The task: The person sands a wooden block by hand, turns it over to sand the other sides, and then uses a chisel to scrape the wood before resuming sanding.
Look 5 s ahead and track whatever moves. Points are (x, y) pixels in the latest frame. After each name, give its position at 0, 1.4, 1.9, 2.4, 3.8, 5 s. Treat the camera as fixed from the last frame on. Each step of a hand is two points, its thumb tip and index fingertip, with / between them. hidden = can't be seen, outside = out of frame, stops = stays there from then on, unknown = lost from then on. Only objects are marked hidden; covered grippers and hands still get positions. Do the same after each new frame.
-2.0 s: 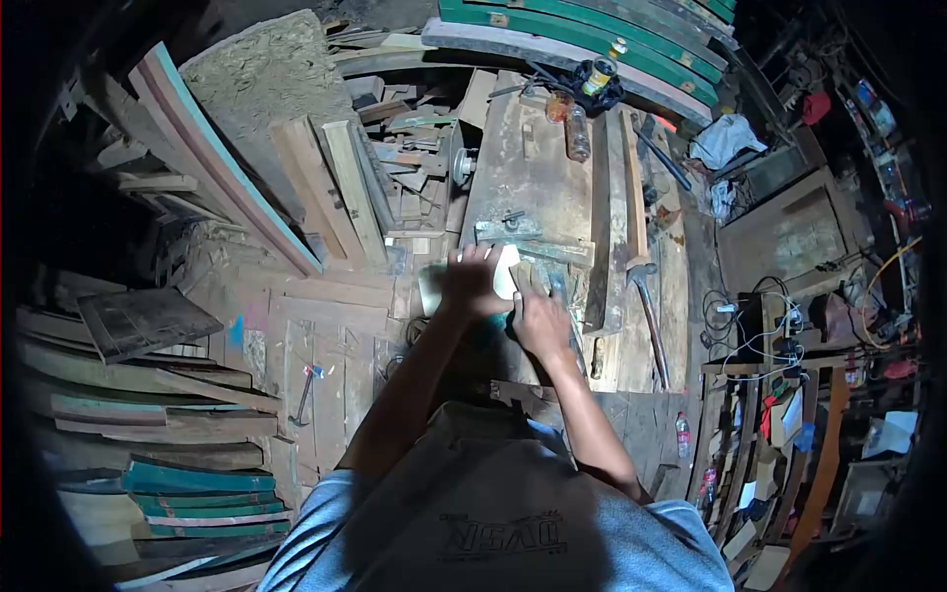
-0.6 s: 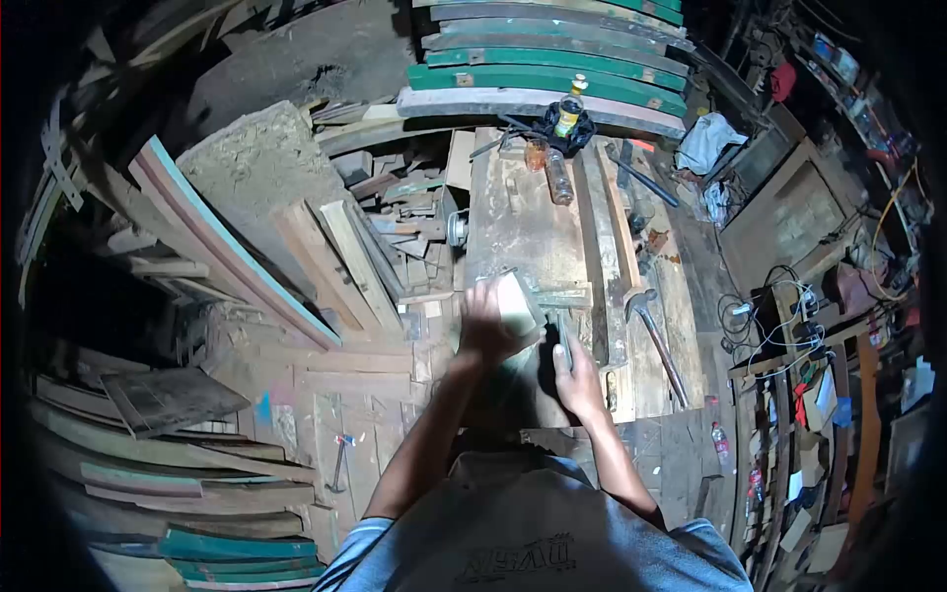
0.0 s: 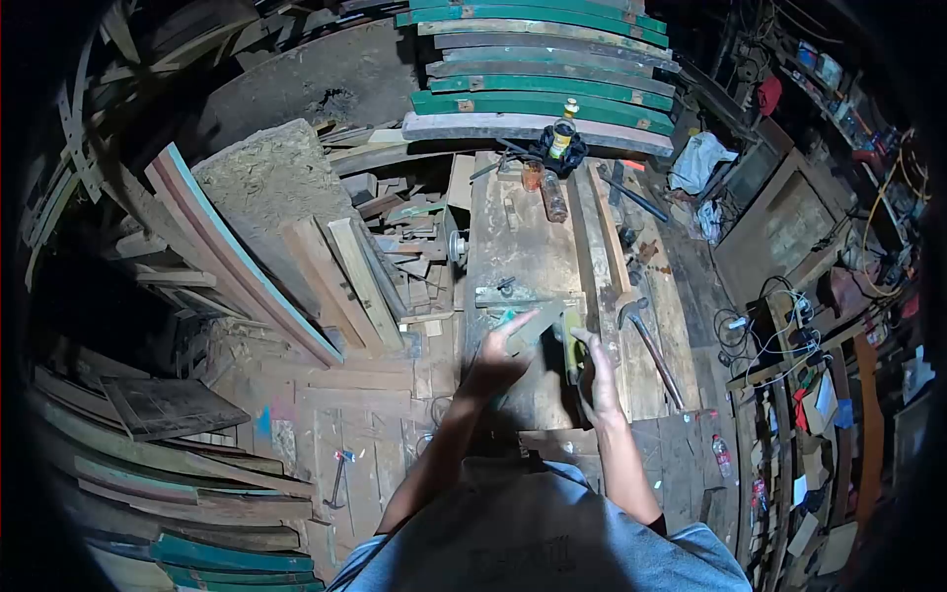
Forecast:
pale wooden block with a hole: (530, 329) (534, 344) (519, 351) (520, 354) (534, 349) (532, 345)
yellow and pink sandpaper: (571, 343) (563, 315) (534, 349) (539, 343) (573, 314) (576, 322)
left hand: (528, 349)/(533, 312) (530, 360)/(533, 329) (529, 360)/(528, 329) (524, 370)/(529, 337) stops
right hand: (590, 337)/(569, 331) (549, 303)/(575, 308) (518, 338)/(548, 333) (527, 332)/(556, 331) (561, 303)/(587, 311) (564, 309)/(590, 323)

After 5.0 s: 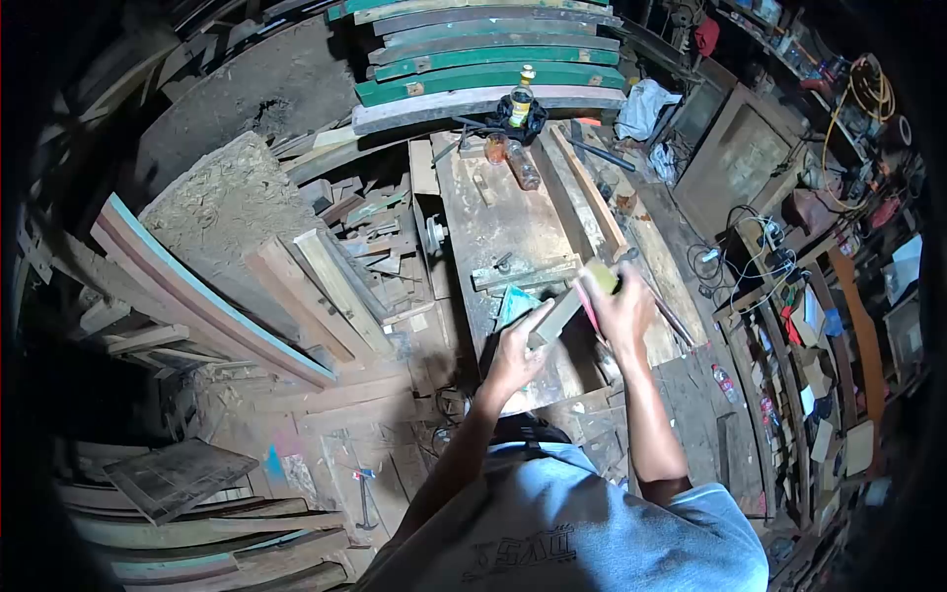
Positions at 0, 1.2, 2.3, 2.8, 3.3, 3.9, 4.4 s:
pale wooden block with a hole: (556, 317) (548, 311) (545, 322) (524, 320) (534, 323) (532, 328) (551, 312)
yellow and pink sandpaper: (598, 284) (580, 274) (569, 290) (554, 310) (557, 312) (556, 323) (589, 283)
left hand: (548, 343)/(548, 305) (554, 326)/(543, 293) (553, 333)/(544, 305) (539, 328)/(526, 302) (543, 332)/(532, 302) (547, 332)/(535, 300) (552, 327)/(540, 301)
right hand: (584, 274)/(610, 282) (566, 265)/(594, 272) (554, 278)/(586, 282) (543, 297)/(572, 297) (542, 290)/(573, 291) (545, 309)/(571, 304) (579, 266)/(601, 274)

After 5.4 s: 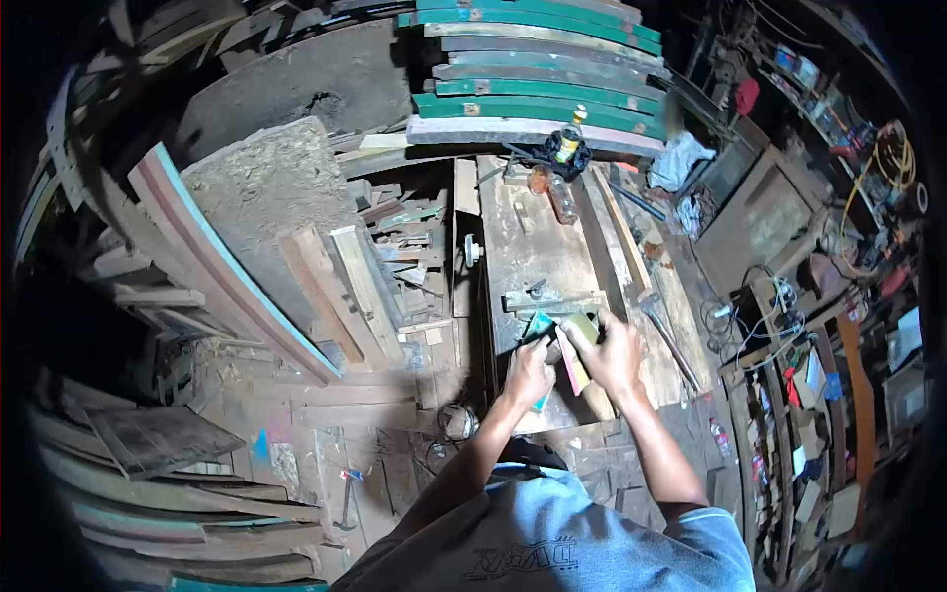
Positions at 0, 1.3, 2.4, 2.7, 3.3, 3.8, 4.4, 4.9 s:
pale wooden block with a hole: (553, 349) (578, 340) (570, 344) (575, 341) (577, 336) (541, 344) (578, 361) (587, 378)
yellow and pink sandpaper: (577, 345) (611, 317) (587, 315) (587, 312) (585, 299) (640, 299) (615, 325) (595, 345)
left hand: (562, 355)/(560, 330) (576, 353)/(570, 328) (573, 358)/(566, 343) (583, 356)/(574, 345) (585, 350)/(573, 332) (539, 346)/(526, 341) (559, 364)/(526, 364) (535, 345)/(532, 353)
right hand: (573, 323)/(599, 328) (608, 298)/(626, 312) (594, 300)/(611, 303) (598, 296)/(613, 297) (600, 282)/(608, 278) (661, 282)/(667, 281) (609, 365)/(606, 343) (610, 393)/(602, 389)

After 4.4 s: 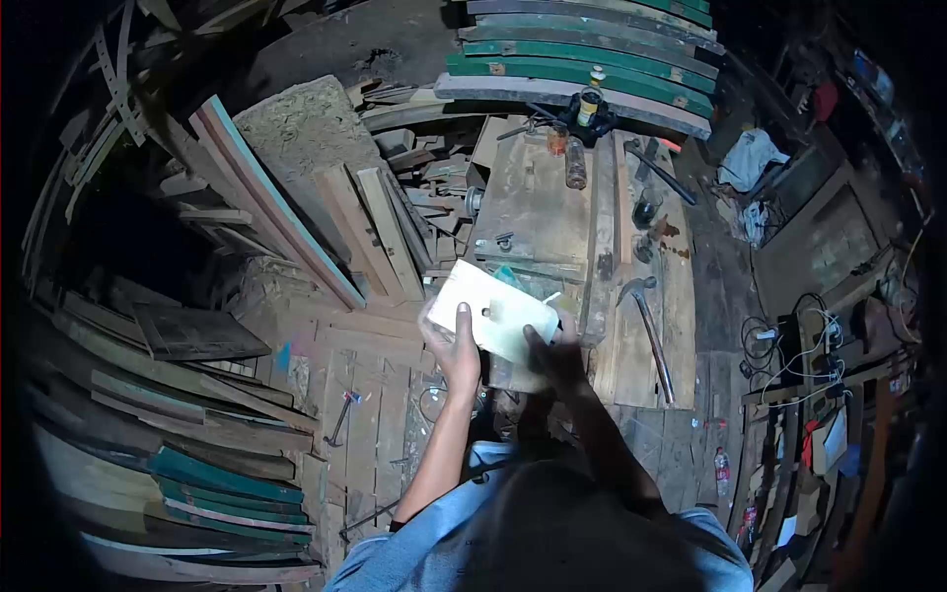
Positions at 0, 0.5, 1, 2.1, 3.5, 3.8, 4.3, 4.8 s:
pale wooden block with a hole: (493, 312) (512, 337) (488, 320) (504, 343) (504, 327) (497, 347) (496, 302) (499, 302)
yellow and pink sandpaper: (574, 294) (550, 311) stops
left hand: (462, 307)/(436, 300) (462, 288)/(473, 299) (448, 293)/(501, 288) (475, 323)/(495, 311) (529, 337)/(527, 295) (463, 293)/(446, 270) (495, 328)/(495, 295) (512, 334)/(482, 275)
right hand: (528, 327)/(541, 306) (524, 358)/(524, 353) (488, 382)/(483, 348) (560, 280)/(573, 259) (508, 350)/(512, 336) (498, 353)/(510, 324) (514, 315)/(523, 310) (550, 354)/(572, 341)

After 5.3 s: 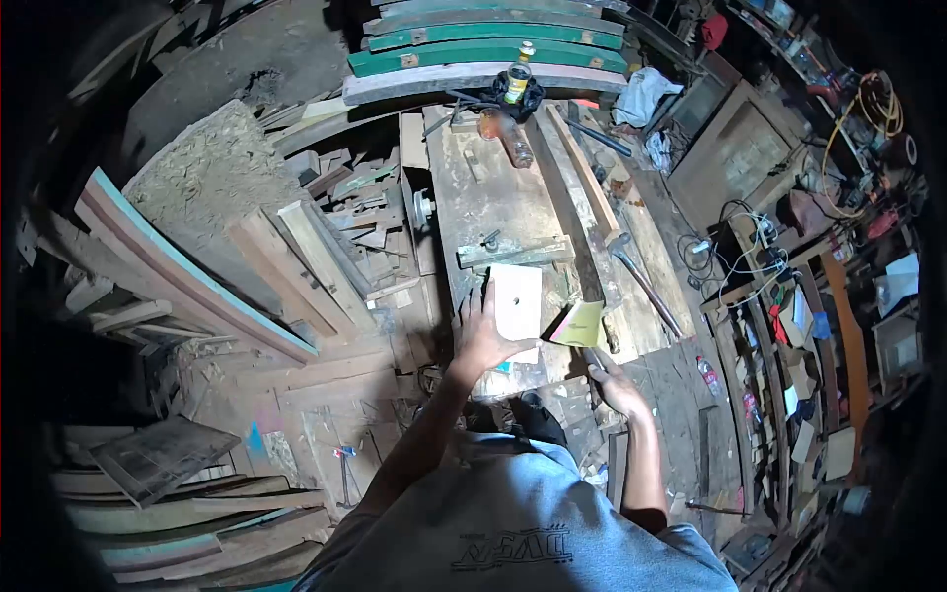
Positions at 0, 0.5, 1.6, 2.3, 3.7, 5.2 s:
pale wooden block with a hole: (516, 309) (515, 309) (513, 297) (512, 300) (511, 309) (489, 314)
yellow and pink sandpaper: (579, 324) (595, 326) hidden hidden hidden (513, 283)
dark metal chisel: (592, 361) (583, 342) (554, 325) (540, 305) (543, 244) (538, 235)
left hand: (535, 346)/(490, 278) (532, 347)/(489, 281) (541, 327)/(484, 282) (536, 326)/(485, 282) (524, 358)/(489, 303) (495, 333)/(483, 322)
right hand: (590, 375)/(597, 347) (592, 374)/(593, 347) (566, 342)/(549, 313) (549, 323)/(544, 294) (548, 292)/(546, 276) (528, 302)/(512, 285)

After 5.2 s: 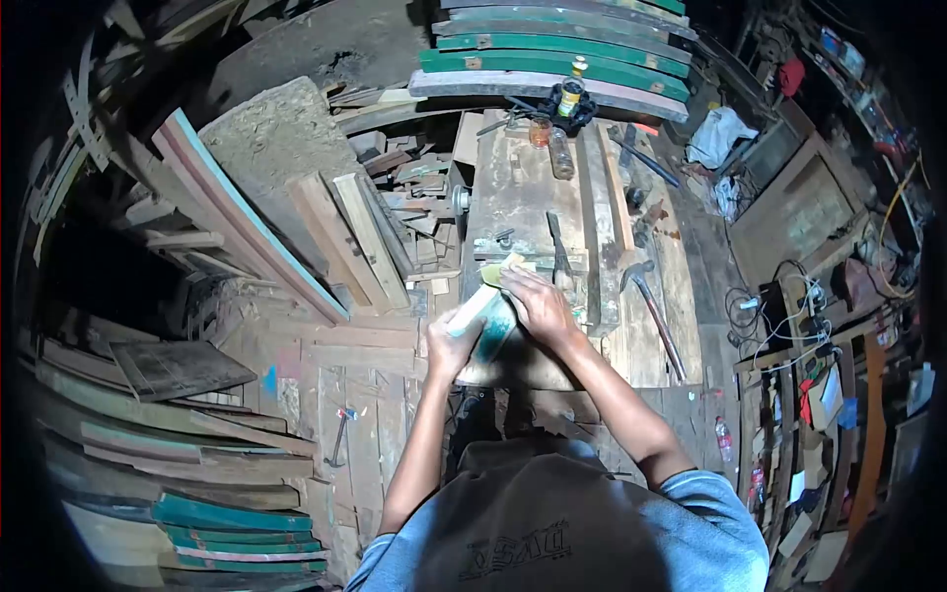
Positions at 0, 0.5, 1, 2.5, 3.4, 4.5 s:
pale wooden block with a hole: (479, 302) (495, 283) (493, 299) (514, 289) stops
yellow and pink sandpaper: (499, 274) (459, 316) (519, 264) (478, 302) (484, 288) (482, 287)
left hand: (480, 320)/(473, 309) (484, 324)/(477, 315) (489, 322)/(487, 309) (492, 317)/(496, 300) stops
right hand: (513, 296)/(502, 277) (492, 322)/(472, 314) (519, 281)/(509, 265) (508, 322)/(484, 300) stops

